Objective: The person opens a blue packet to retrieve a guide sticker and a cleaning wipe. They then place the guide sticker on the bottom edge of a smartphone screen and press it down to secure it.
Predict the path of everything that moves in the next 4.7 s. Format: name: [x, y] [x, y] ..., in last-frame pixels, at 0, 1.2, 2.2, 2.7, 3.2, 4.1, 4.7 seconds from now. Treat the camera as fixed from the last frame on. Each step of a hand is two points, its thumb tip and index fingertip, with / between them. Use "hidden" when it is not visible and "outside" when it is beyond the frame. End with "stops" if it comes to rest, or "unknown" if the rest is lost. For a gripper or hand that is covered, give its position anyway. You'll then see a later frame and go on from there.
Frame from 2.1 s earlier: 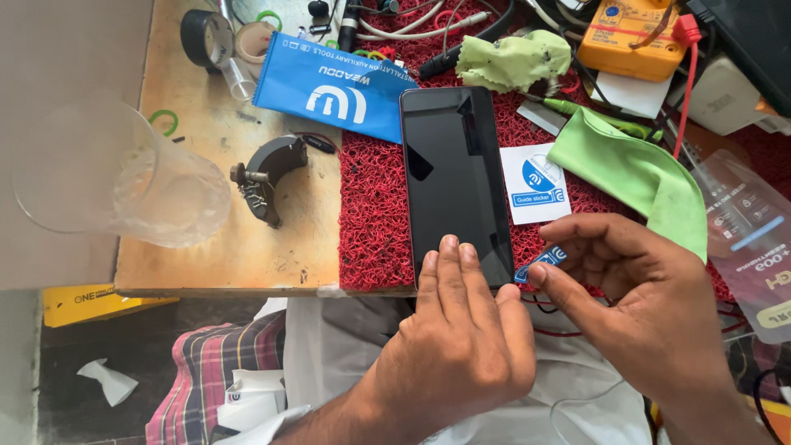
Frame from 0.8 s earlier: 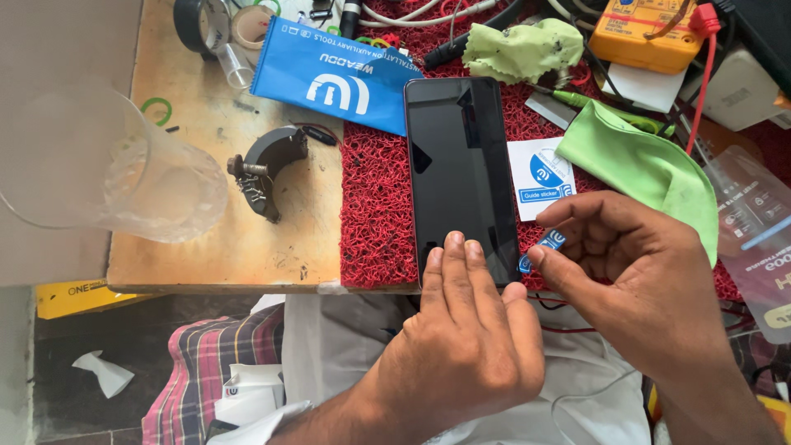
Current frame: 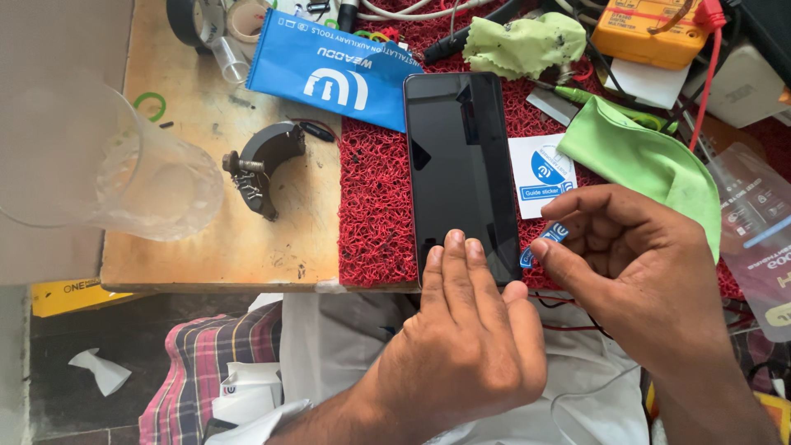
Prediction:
right hand: [542, 247]/[546, 213] [548, 261]/[554, 228] [544, 262]/[549, 228] [542, 257]/[547, 225] [544, 250]/[550, 217] [554, 259]/[558, 220] [560, 252]/[566, 214]

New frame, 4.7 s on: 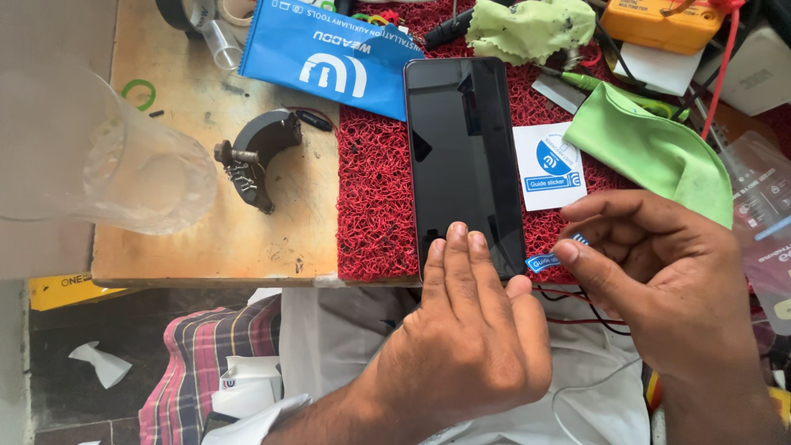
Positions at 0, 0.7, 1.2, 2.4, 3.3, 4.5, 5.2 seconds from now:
small blue guide sticker strip: [557, 253] [553, 255] [551, 247] [571, 201] [581, 172] [617, 168] [593, 179]
left hand: [513, 273]/[468, 285] [512, 274]/[468, 287] [513, 274]/[469, 286] [512, 278]/[471, 289] [468, 318]/[464, 288] [457, 308]/[479, 272] [462, 305]/[492, 262]
right hand: [565, 253]/[570, 214] [562, 257]/[566, 218] [560, 248]/[567, 210] [573, 229]/[588, 187] [554, 278]/[570, 215] [582, 271]/[589, 241] [570, 279]/[598, 181]

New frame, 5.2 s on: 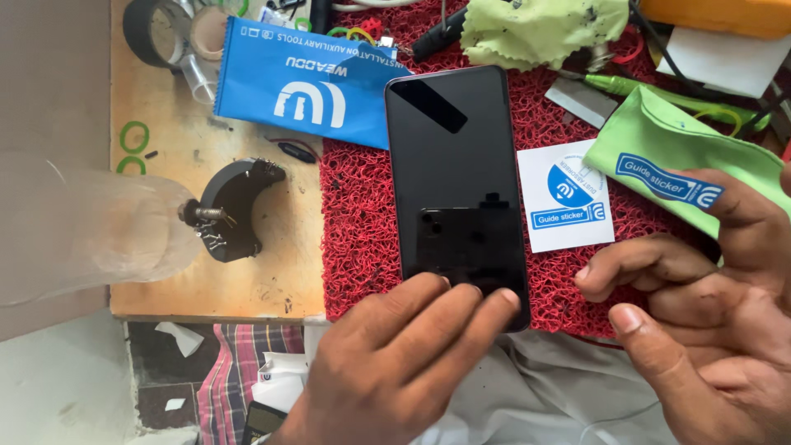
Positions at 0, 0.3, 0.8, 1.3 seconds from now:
small blue guide sticker strip: [669, 182] [647, 177] [612, 159] [612, 128]
left hand: [473, 340]/[508, 298] [481, 331]/[495, 310] [466, 310]/[491, 296] [467, 300]/[487, 291]
right hand: [622, 308]/[676, 186] [555, 318]/[738, 192] [543, 309]/[705, 152] [544, 289]/[672, 121]

